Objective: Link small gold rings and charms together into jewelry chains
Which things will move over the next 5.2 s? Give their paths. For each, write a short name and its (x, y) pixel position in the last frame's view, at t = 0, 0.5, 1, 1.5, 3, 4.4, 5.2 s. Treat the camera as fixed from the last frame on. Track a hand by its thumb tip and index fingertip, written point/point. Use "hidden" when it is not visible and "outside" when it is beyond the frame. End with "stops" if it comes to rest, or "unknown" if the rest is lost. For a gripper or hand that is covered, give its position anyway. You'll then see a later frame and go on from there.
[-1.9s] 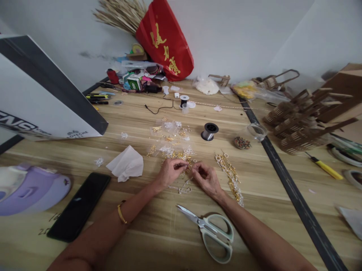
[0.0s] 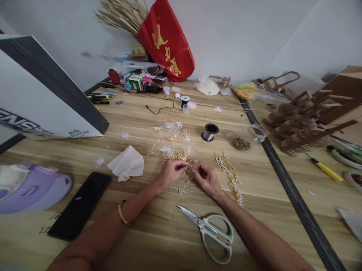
left hand: (187, 168)/(191, 166) (187, 168)/(191, 166) (187, 168)/(190, 166) (186, 169)/(191, 167) (188, 168)/(190, 167) (198, 180)/(192, 178) (195, 177)/(193, 176)
right hand: (192, 170)/(192, 173) (192, 170)/(192, 173) (192, 171)/(192, 173) (192, 171)/(192, 173) (201, 164)/(198, 172) (209, 161)/(202, 164) (209, 156)/(213, 165)

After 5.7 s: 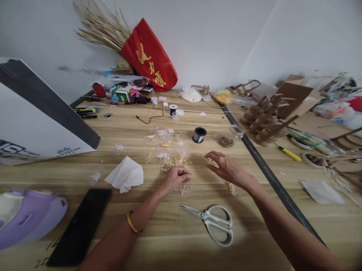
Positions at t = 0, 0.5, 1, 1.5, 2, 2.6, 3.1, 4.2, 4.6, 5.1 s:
thin gold and white beaded chain: (185, 187) (184, 186) (186, 188) (186, 187) (186, 187) (186, 189) (186, 187) (187, 183) (184, 179) (178, 175)
left hand: (192, 176)/(191, 177) (190, 175)/(190, 177) (190, 176)/(189, 174) (186, 173)/(189, 168) (186, 173)/(189, 168) (189, 175)/(191, 168) (187, 171)/(190, 166) (191, 176)/(191, 182) (188, 173)/(188, 173) (182, 167)/(184, 165)
right hand: (207, 166)/(203, 160) (191, 175)/(187, 177) (190, 179)/(189, 178) (195, 173)/(192, 172) (194, 175)/(190, 173) (190, 178)/(188, 178) (192, 175)/(191, 176) (202, 162)/(201, 165) (203, 161)/(202, 164) (204, 160)/(203, 163)

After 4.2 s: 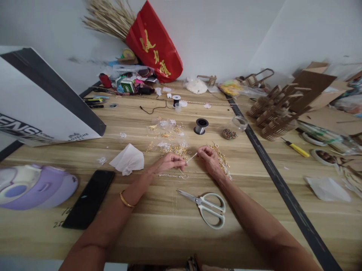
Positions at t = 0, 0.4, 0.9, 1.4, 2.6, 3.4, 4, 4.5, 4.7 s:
thin gold and white beaded chain: (183, 170) (181, 166) (176, 163) (171, 164) (170, 164) (183, 169) (190, 165) (192, 164) (188, 174)
left hand: (186, 163)/(186, 169) (184, 160)/(185, 161) (178, 154)/(182, 153) (173, 151)/(176, 150) (172, 150)/(174, 150) (186, 168)/(190, 169) (188, 179)/(196, 182) (195, 179)/(196, 181) (192, 168)/(192, 170)

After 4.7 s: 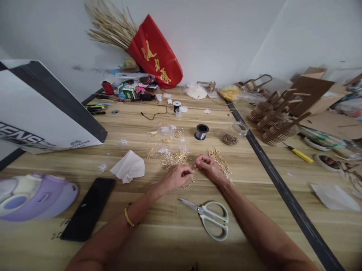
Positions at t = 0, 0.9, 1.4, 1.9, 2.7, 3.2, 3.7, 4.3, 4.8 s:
left hand: (193, 176)/(193, 178) (189, 168)/(188, 169) (189, 167)/(187, 169) (190, 164)/(187, 166) (176, 156)/(175, 159) (174, 167)/(174, 168) (172, 161)/(174, 163) (176, 161)/(177, 163) (166, 154)/(166, 154)
right hand: (196, 163)/(197, 165) (189, 170)/(190, 173) (189, 170)/(189, 172) (191, 169)/(190, 171) (193, 166)/(193, 169) stops

